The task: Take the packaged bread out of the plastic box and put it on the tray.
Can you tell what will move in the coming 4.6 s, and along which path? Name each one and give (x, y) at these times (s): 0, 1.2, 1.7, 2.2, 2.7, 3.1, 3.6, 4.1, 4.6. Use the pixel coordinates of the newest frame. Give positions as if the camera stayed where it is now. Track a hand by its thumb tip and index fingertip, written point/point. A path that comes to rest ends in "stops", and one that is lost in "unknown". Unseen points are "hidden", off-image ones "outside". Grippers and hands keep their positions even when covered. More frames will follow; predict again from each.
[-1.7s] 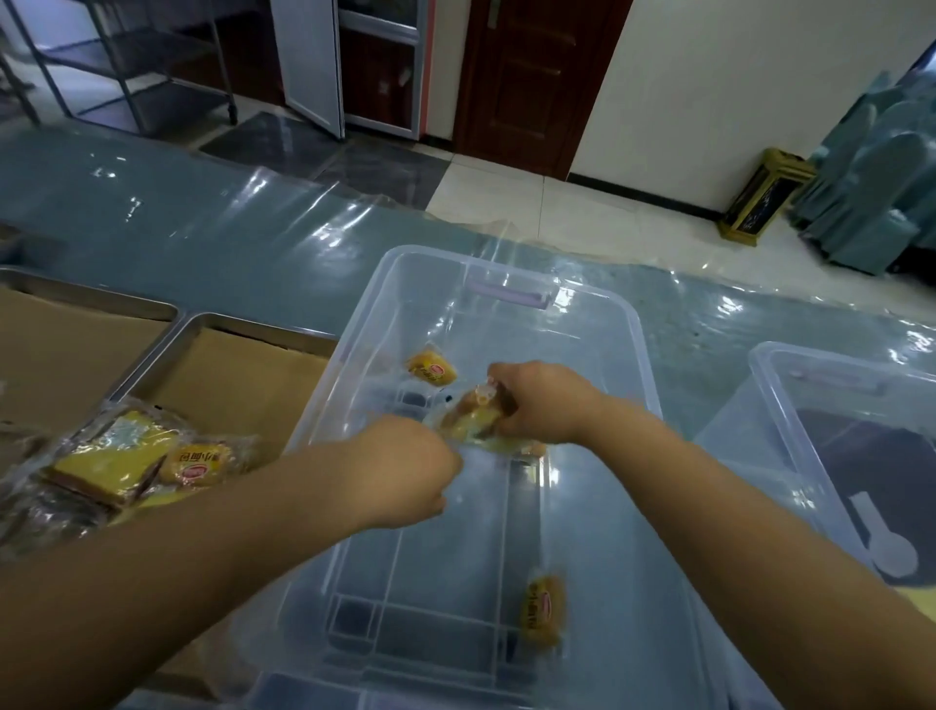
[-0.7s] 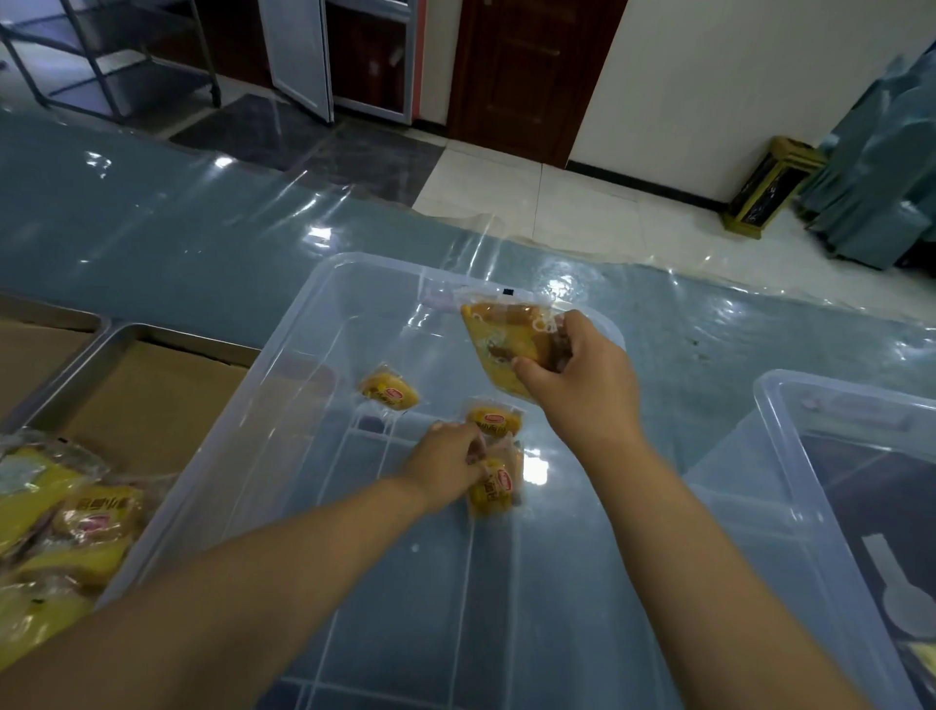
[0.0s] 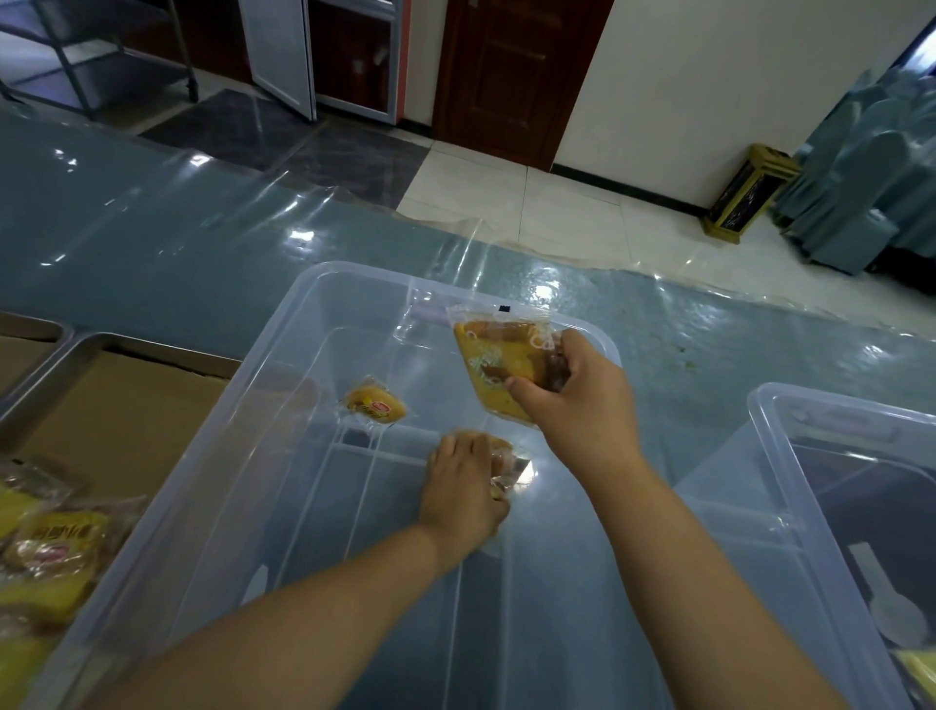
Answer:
flat yellow packet of sliced bread: (505, 363) (488, 360) (303, 280) outside outside outside outside outside outside
bunch of small wrapped buns: (497, 471) (397, 468) outside hidden outside outside outside outside outside
left hand: (506, 494)/(491, 446) (432, 462)/(393, 446) (80, 448)/(8, 422) outside outside outside outside outside outside
right hand: (508, 379)/(535, 365) (494, 396)/(527, 393) (153, 403)/(94, 393) outside outside outside outside outside outside

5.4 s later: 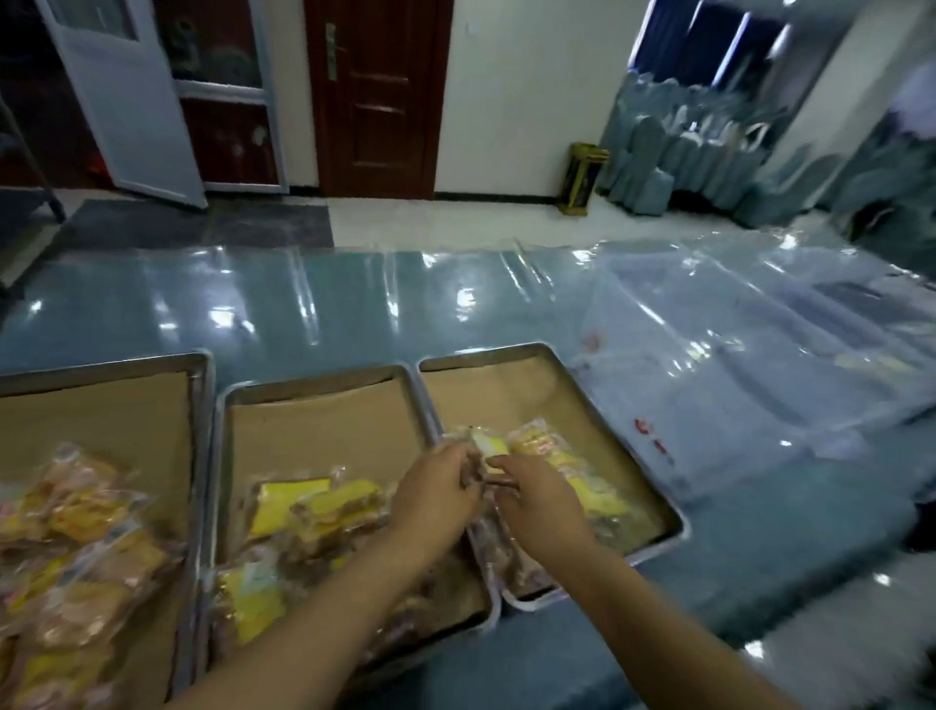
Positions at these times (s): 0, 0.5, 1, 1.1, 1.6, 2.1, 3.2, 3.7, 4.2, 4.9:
small wrapped yellow bun: hidden (595, 339) (595, 339) (595, 339) (595, 339) (588, 338) (671, 284) (525, 435) (268, 628) (83, 671)
left hand: (477, 479)/(485, 455) (756, 456)/(777, 440) (760, 340)/(780, 327) (739, 331)/(756, 319) (688, 317)/(688, 309) (671, 312)/(674, 312) (692, 308)/(666, 276) (557, 431)/(563, 435) (318, 675)/(274, 659) (6, 709)/(11, 687)
right hand: (499, 488)/(484, 460) (776, 459)/(759, 438) (824, 362)/(806, 353) (809, 354)/(790, 347) (691, 331)/(673, 334) (625, 333)/(612, 320) (723, 274)/(719, 283) (599, 437)/(577, 441) (317, 634)/(333, 627) (195, 566)/(169, 569)

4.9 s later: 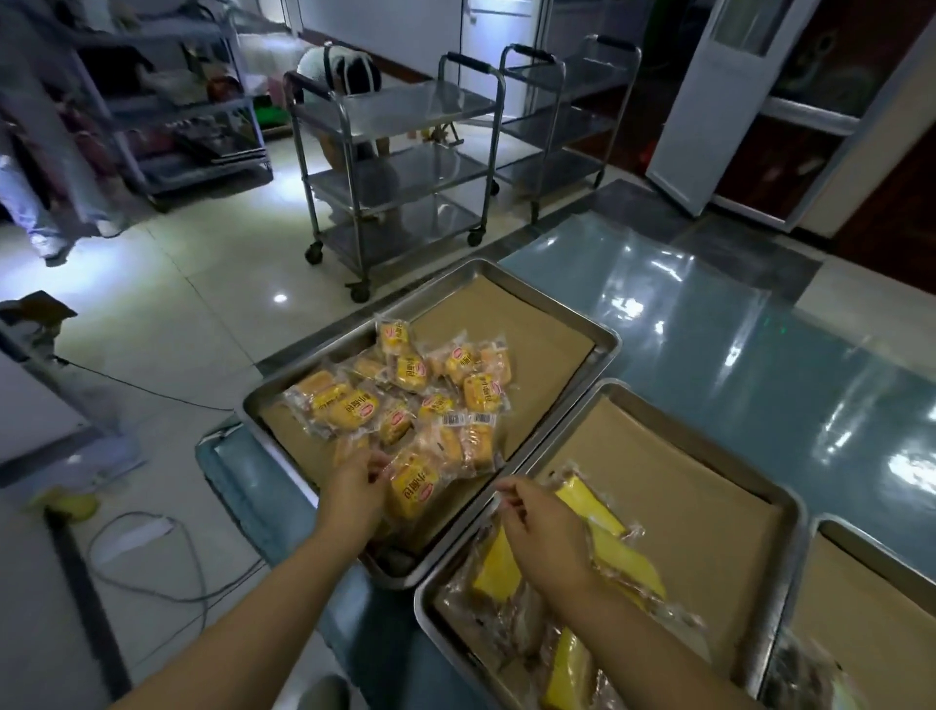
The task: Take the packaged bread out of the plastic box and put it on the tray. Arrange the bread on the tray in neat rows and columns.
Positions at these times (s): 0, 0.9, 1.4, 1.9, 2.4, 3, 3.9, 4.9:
small wrapped yellow bun: (412, 480) (365, 427) stops
small wrapped yellow bun: (393, 337) (393, 337) (404, 329) (445, 307) (451, 316) (466, 296) (466, 275) (470, 281)
small wrapped yellow bun: hidden (401, 328) (421, 329) (435, 338) (441, 320) (485, 293) (488, 281) (496, 283)
small wrapped yellow bun: hidden hidden hidden hidden hidden (484, 339) (484, 339) (538, 334)
left hand: (385, 471)/(394, 463) (350, 344)/(360, 343) (388, 335)/(404, 322) (429, 298)/(447, 285) (441, 309)/(467, 290) (456, 286)/(476, 271) (471, 308)/(494, 290) (513, 302)/(522, 299)
right hand: (501, 502)/(489, 486) (396, 385)/(388, 380) (440, 334)/(433, 325) (441, 339)/(458, 331) (454, 330)/(465, 323) (474, 319)/(485, 302) (517, 335)/(519, 326) (535, 345)/(544, 345)

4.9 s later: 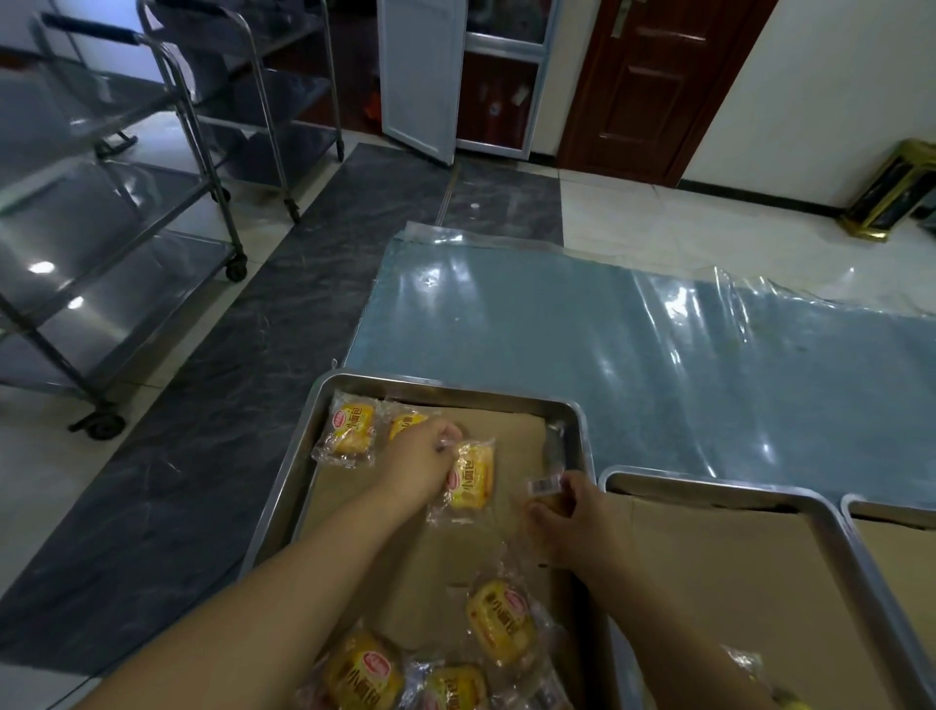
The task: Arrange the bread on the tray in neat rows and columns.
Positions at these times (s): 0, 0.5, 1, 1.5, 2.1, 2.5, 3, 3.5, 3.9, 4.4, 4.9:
small wrapped yellow bun: (469, 476) (475, 445) (468, 444) (476, 446) stops
small wrapped yellow bun: (548, 508) (545, 443) (518, 449) (518, 439) (527, 445) stops
small wrapped yellow bun: (364, 673) (364, 673) (364, 673) (364, 673) (364, 673) (365, 681) (373, 551) (352, 524) (346, 501) (342, 500) (342, 509)
small wrapped yellow bun: (502, 619) (502, 619) (502, 619) (502, 619) (502, 619) (503, 611) (495, 586) (432, 528) (411, 518) (396, 509) (398, 509)
small wrapped yellow bun: (455, 688) (455, 688) (455, 688) (455, 688) (455, 688) (455, 688) (455, 688) (455, 688) (455, 688) (455, 688) outside
left hand: (451, 444)/(460, 433) (482, 474)/(490, 432) (471, 483)/(478, 435) (449, 466)/(433, 407) (441, 508)/(425, 433) (383, 631)/(373, 596) (358, 530)/(368, 510) (350, 526)/(367, 483) (333, 522)/(361, 472) (338, 527)/(358, 479) (436, 653)/(427, 649)
right hand: (527, 503)/(542, 498) (527, 443)/(542, 426) (497, 487)/(509, 438) (512, 477)/(523, 424) (514, 551)/(509, 518) (485, 600)/(497, 578) (483, 573)/(489, 571) (433, 519)/(440, 509) (380, 551)/(394, 486) (393, 536)/(403, 471) (524, 642)/(517, 649)

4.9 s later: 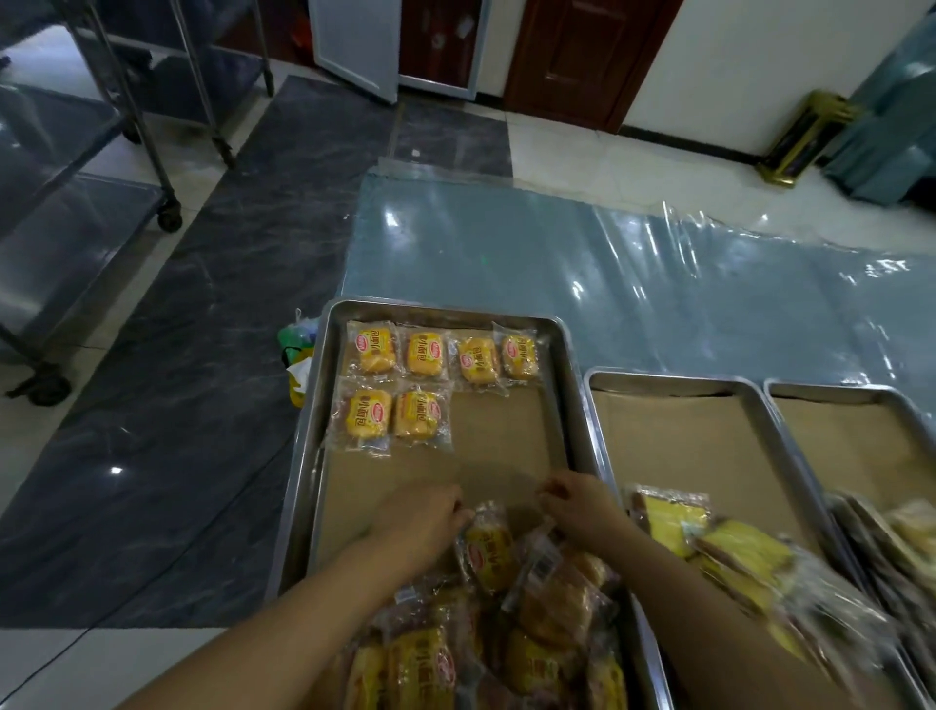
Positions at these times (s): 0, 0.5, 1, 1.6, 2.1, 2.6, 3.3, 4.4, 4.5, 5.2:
small wrapped yellow bun: (490, 553) (491, 444) (485, 429) (487, 428) (487, 415) (480, 415) (488, 420) stops
small wrapped yellow bun: (573, 564) (566, 556) (540, 443) (530, 424) (523, 408) (531, 405) (534, 413) stops
small wrapped yellow bun: (370, 586) (370, 586) (370, 586) (370, 586) (370, 586) (370, 586) (370, 586) (390, 470) (387, 491) (369, 508)
small wrapped yellow bun: hidden (534, 575) (534, 575) (534, 575) (534, 575) (534, 575) (534, 575) (489, 488) (478, 484) (432, 507)
left hand: (473, 507)/(463, 509) (476, 414)/(493, 394) (484, 452)/(491, 399) (499, 449)/(491, 401) (505, 442)/(491, 383) (457, 429)/(417, 382) (425, 509)/(407, 477) (384, 479)/(391, 472) (369, 497)/(378, 501) (366, 528)/(379, 474)
right hand: (539, 495)/(535, 500) (553, 518)/(559, 521) (563, 418)/(568, 422) (553, 449)/(547, 424) (520, 437)/(522, 388) (499, 454)/(485, 409) (494, 502)/(476, 483) (498, 472)/(504, 476) (492, 472)/(497, 477) (459, 511)/(440, 488)

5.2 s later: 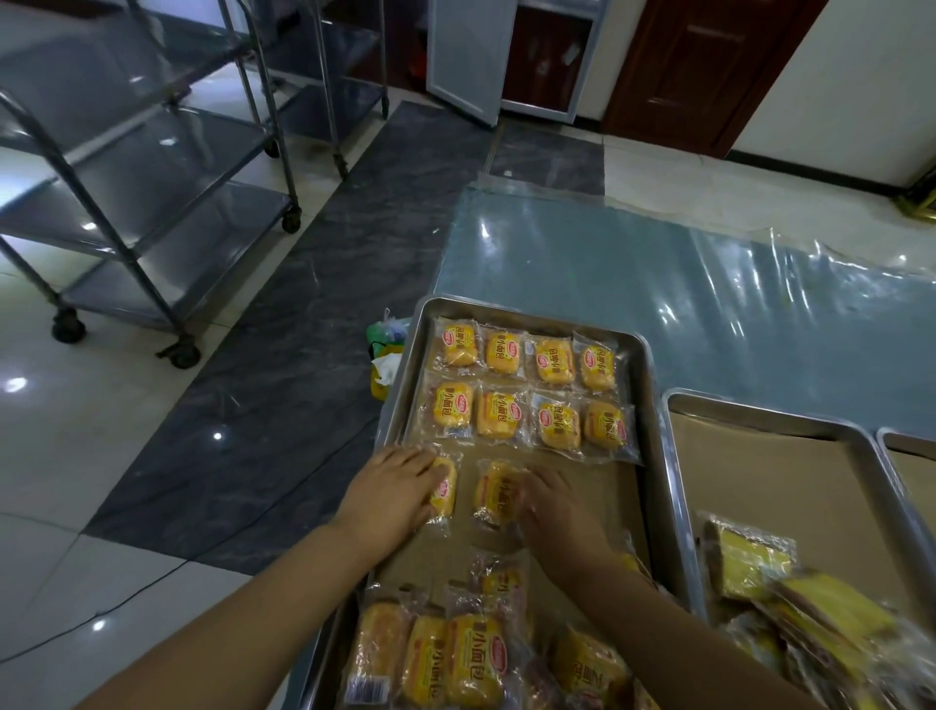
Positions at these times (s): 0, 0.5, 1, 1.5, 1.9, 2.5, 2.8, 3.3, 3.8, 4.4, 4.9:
small wrapped yellow bun: (499, 580) (499, 580) (499, 580) (513, 590) (574, 525) (574, 508) (582, 504) (579, 502) (584, 505) (582, 514) (574, 524)
small wrapped yellow bun: (632, 568) (632, 568) (622, 581) (612, 595) (636, 608) (630, 508) (615, 512) (628, 503) (622, 520) (651, 516) (635, 536)
left hand: (436, 501)/(453, 455) (433, 495)/(454, 449) (491, 535)/(498, 509) (515, 563)/(516, 562) (569, 486)/(582, 495) (591, 534)/(573, 465) (590, 522)/(584, 461) (586, 525)/(575, 459) (575, 533)/(568, 471) (454, 584)/(446, 528) (409, 650)/(401, 565)
right hand: (523, 502)/(508, 477) (484, 514)/(480, 474) (557, 519)/(541, 489) (621, 570)/(607, 550) (638, 587)/(638, 571) (651, 525)/(646, 504) (637, 562)/(625, 518) (632, 521)/(611, 494) (630, 481)/(614, 467) (599, 544)/(565, 503) (464, 684)/(455, 599)

